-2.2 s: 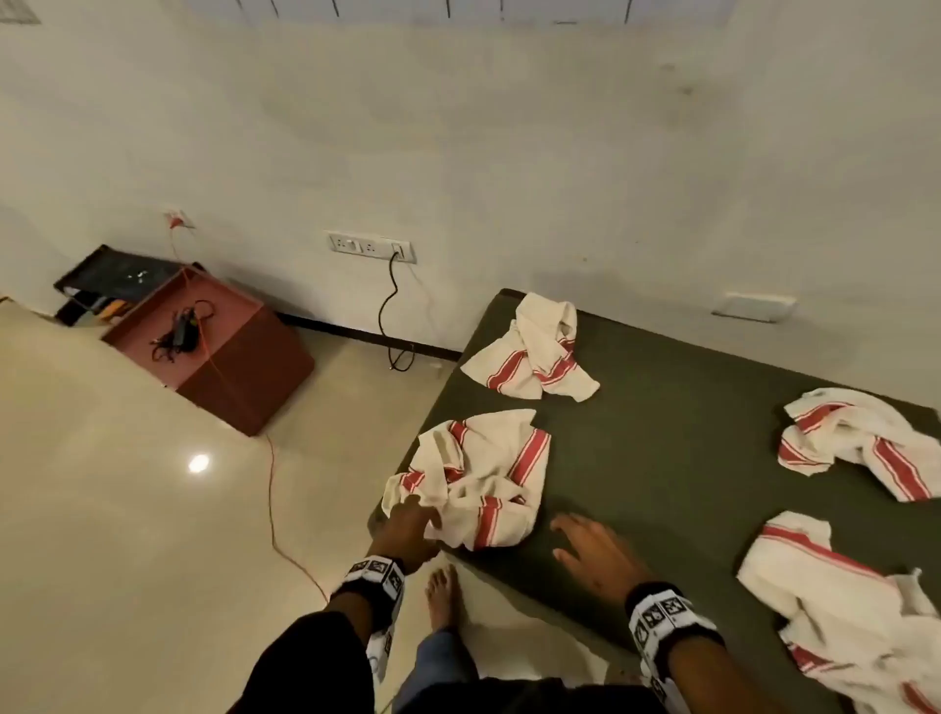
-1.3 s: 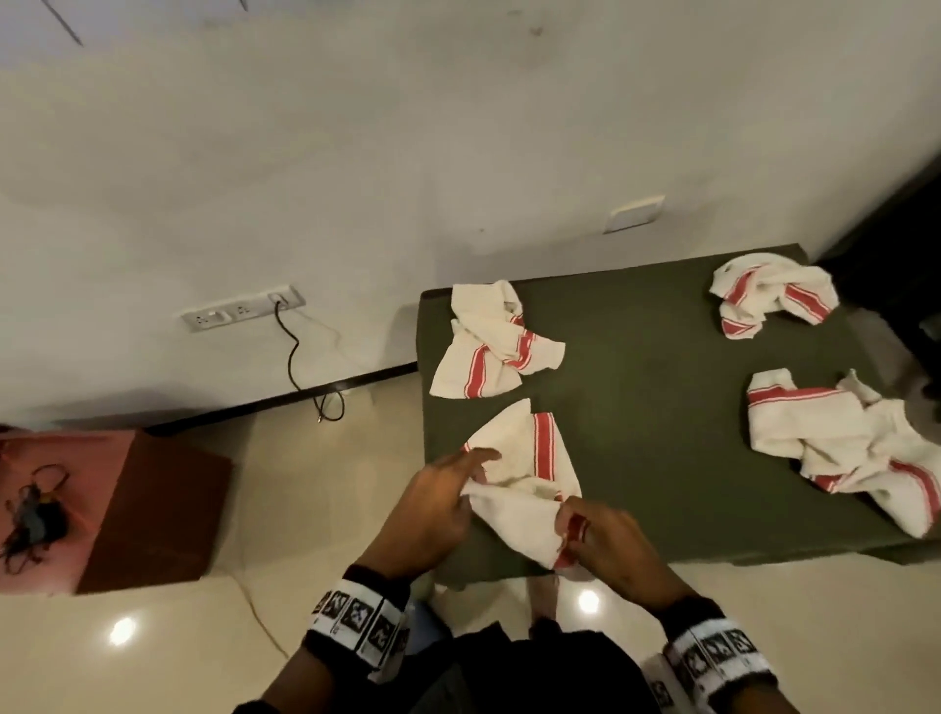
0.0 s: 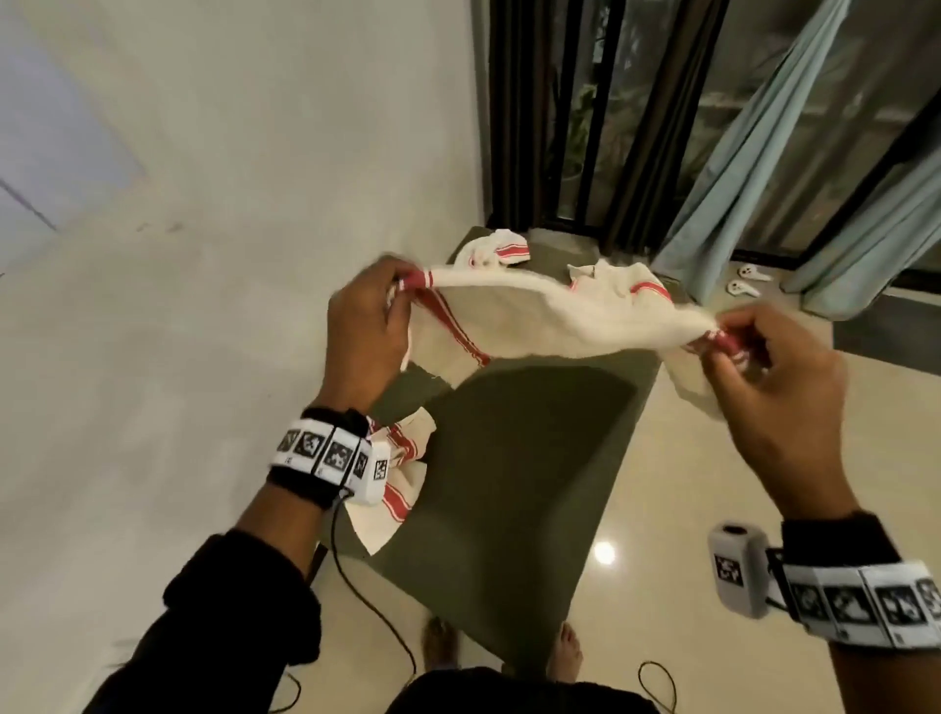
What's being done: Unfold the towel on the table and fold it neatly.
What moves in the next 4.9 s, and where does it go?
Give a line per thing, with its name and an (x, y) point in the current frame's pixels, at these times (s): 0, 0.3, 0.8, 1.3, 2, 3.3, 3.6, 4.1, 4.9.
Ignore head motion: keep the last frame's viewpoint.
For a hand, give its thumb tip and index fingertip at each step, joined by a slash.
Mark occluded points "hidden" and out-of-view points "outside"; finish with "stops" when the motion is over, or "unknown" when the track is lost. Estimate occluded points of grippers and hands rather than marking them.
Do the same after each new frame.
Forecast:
white towel with red stripes: (544, 319) (510, 412) (479, 495) (463, 447) (481, 314) (503, 418) stops
left hand: (405, 282)/(417, 275) (402, 454)/(411, 455) (316, 563)/(337, 559) (368, 416)/(373, 417) (340, 319)/(352, 302) (414, 343)/(419, 345) (437, 337)/(442, 338) (450, 346)/(452, 341) (439, 336)/(438, 332)
right hand: (707, 342)/(712, 331) (599, 516)/(596, 510) (544, 688)/(530, 676) (599, 529)/(585, 531) (632, 439)/(624, 425) (640, 453)/(627, 445) (638, 433)/(629, 427) (625, 433)/(623, 427) (623, 418)/(621, 413)

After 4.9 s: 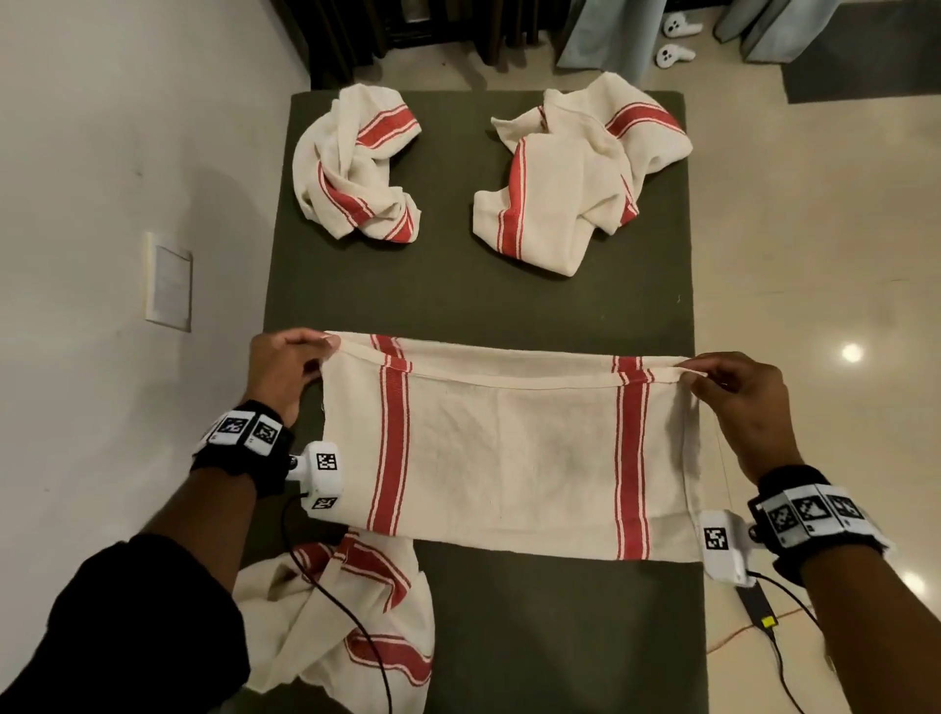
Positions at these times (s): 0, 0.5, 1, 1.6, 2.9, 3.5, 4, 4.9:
white towel with red stripes: (509, 449) (507, 433) (508, 433) (506, 430) (503, 427) (509, 424) (517, 429) (512, 431)
left hand: (336, 349)/(332, 345) (324, 336)/(317, 337) (339, 327)/(327, 325) (327, 493)/(320, 495) (700, 594)/(726, 513) (696, 555)/(708, 522) (715, 579)/(732, 540) (690, 564)/(713, 531)
right hand: (689, 377)/(683, 369) (688, 353)/(679, 356) (674, 359)/(674, 340) (697, 522)/(711, 524) (685, 371)/(693, 359) (691, 343)/(686, 340) (679, 349)/(682, 349) (691, 368)/(686, 358)

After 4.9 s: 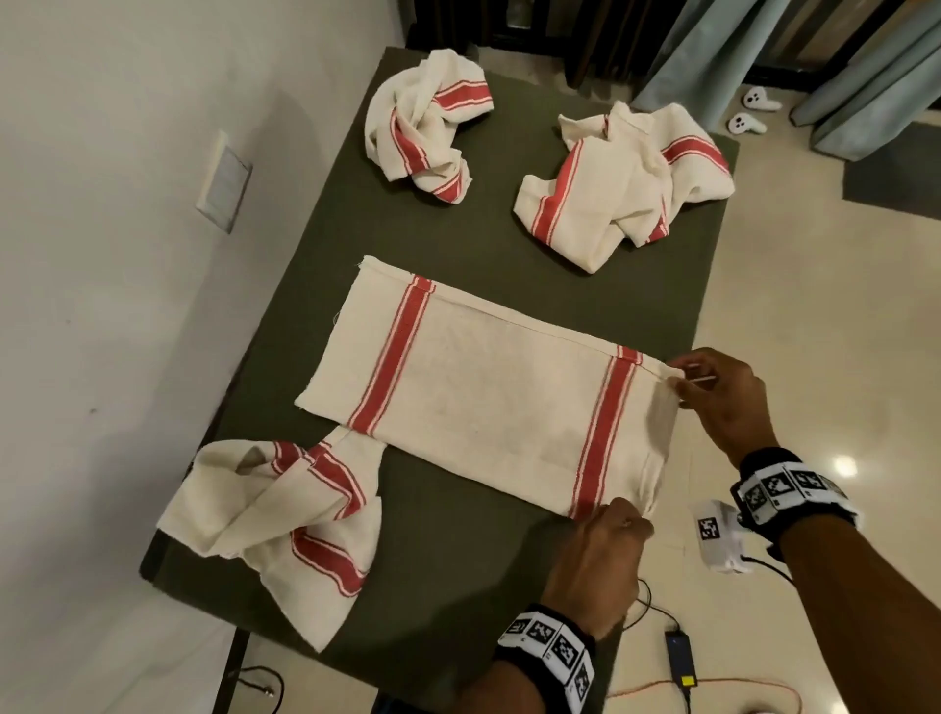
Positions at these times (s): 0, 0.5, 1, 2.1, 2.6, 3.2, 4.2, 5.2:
white towel with red stripes: (497, 395) (435, 371) (401, 367) (407, 360) (407, 356) (547, 295) (508, 441) (508, 441)
left hand: (623, 553)/(653, 528) (440, 440)/(442, 426) (315, 405)/(311, 390) (301, 401)/(294, 396) (316, 398)/(308, 396) (393, 199)/(398, 182) (504, 416)/(507, 358) (483, 389)/(479, 331)
right hand: (676, 382)/(674, 371) (562, 300)/(545, 286) (412, 262)/(394, 253) (449, 393)/(463, 386) (465, 466)/(459, 443) (741, 308)/(736, 290) (519, 424)/(535, 382) (579, 419)/(603, 372)

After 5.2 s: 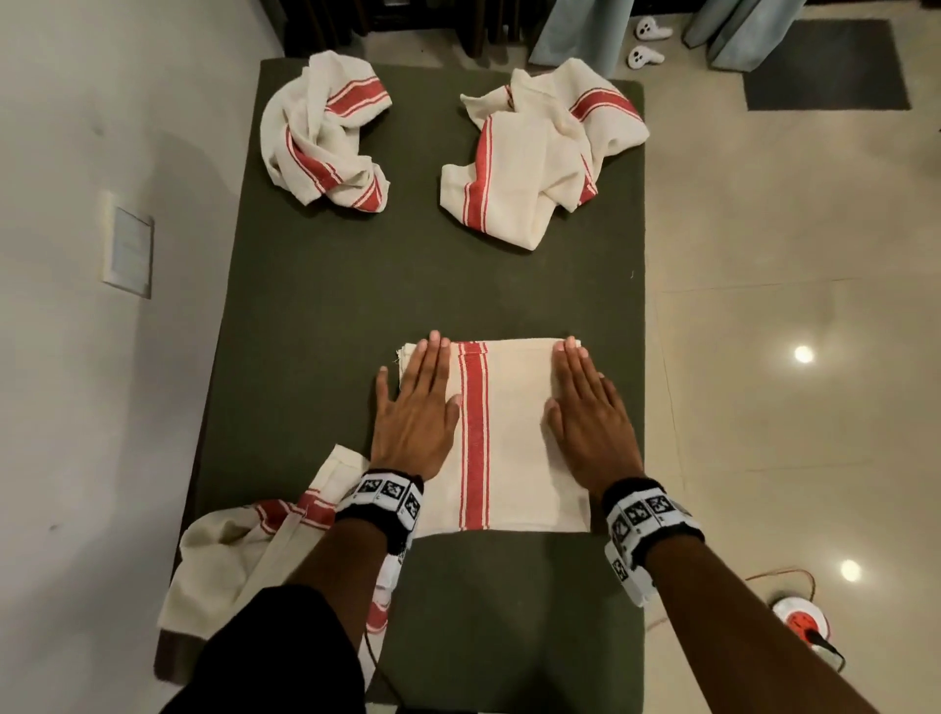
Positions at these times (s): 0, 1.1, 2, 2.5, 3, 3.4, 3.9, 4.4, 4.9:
white towel with red stripes: (497, 434) (497, 434) (497, 434) (497, 434) (494, 440) (493, 439) (500, 465) (499, 431) (498, 407)
left hand: (456, 394)/(437, 337) (482, 589)/(470, 521) (405, 551)/(414, 528) (418, 555)/(419, 528) (413, 542)/(415, 525) (419, 524)/(400, 522) (418, 557)/(404, 552) (416, 461)/(410, 442) (413, 386)/(410, 360)
right hand: (557, 397)/(569, 345) (493, 583)/(498, 521) (557, 532)/(555, 521) (554, 538)/(552, 527) (586, 521)/(593, 511) (578, 518)/(590, 530) (596, 549)/(613, 536) (603, 458)/(596, 450) (582, 367)/(578, 360)

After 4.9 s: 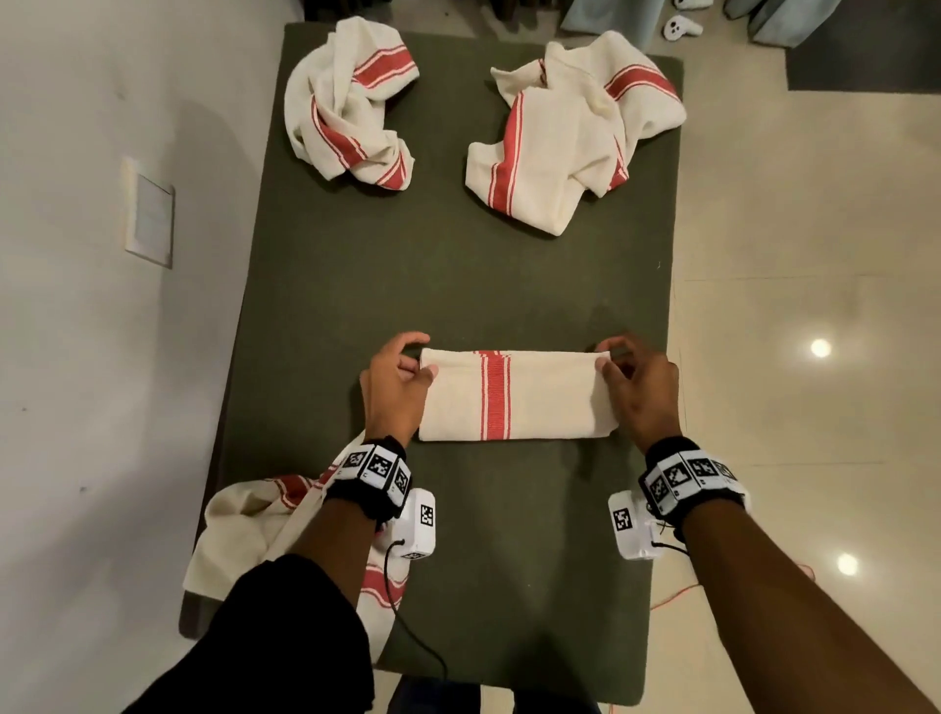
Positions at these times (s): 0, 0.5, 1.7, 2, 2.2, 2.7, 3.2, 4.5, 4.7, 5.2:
white towel with red stripes: (516, 395) (517, 393) (514, 395) (514, 395) (514, 395) (514, 395) (514, 395) (514, 396) (532, 391) (648, 381)
left hand: (432, 370)/(430, 344) (435, 363)/(429, 340) (487, 390)/(464, 340) (480, 389)/(454, 339) (481, 387)/(454, 338) (482, 389)/(457, 340) (483, 390)/(456, 340) (602, 444)/(596, 455) (602, 434)/(597, 444) (607, 388)/(593, 365)
right hand: (603, 359)/(599, 352) (606, 353)/(607, 353) (538, 402)/(558, 352) (638, 397)/(656, 358) (627, 438)/(625, 422) (600, 445)/(606, 416) (646, 435)/(647, 450) (588, 359)/(590, 360) (610, 362)/(614, 366) (735, 388)/(738, 349)

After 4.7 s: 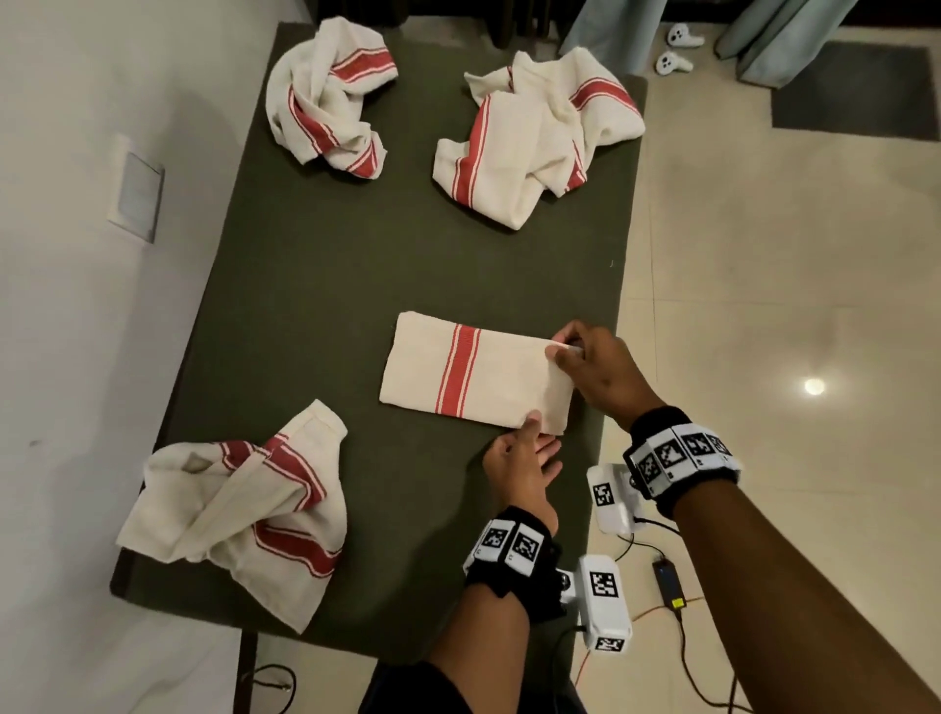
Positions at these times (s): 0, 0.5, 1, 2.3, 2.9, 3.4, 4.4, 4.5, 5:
white towel with red stripes: (479, 374) (558, 346) (495, 488) (493, 486) (496, 487) (495, 482) (494, 482) (494, 483) (500, 471)
left hand: (540, 417)/(538, 429) (518, 349)/(504, 326) (438, 590)/(445, 558) (450, 566)/(440, 557) (449, 592)/(456, 560) (441, 570)/(450, 560) (443, 580)/(452, 552) (439, 581)/(454, 559) (460, 534)/(465, 519)
right hand: (551, 347)/(556, 351) (624, 346)/(632, 314) (521, 587)/(522, 561) (536, 437)/(551, 394) (527, 548)/(540, 506) (517, 600)/(518, 576) (519, 594)/(511, 577) (519, 592)/(512, 577) (531, 551)/(532, 524)

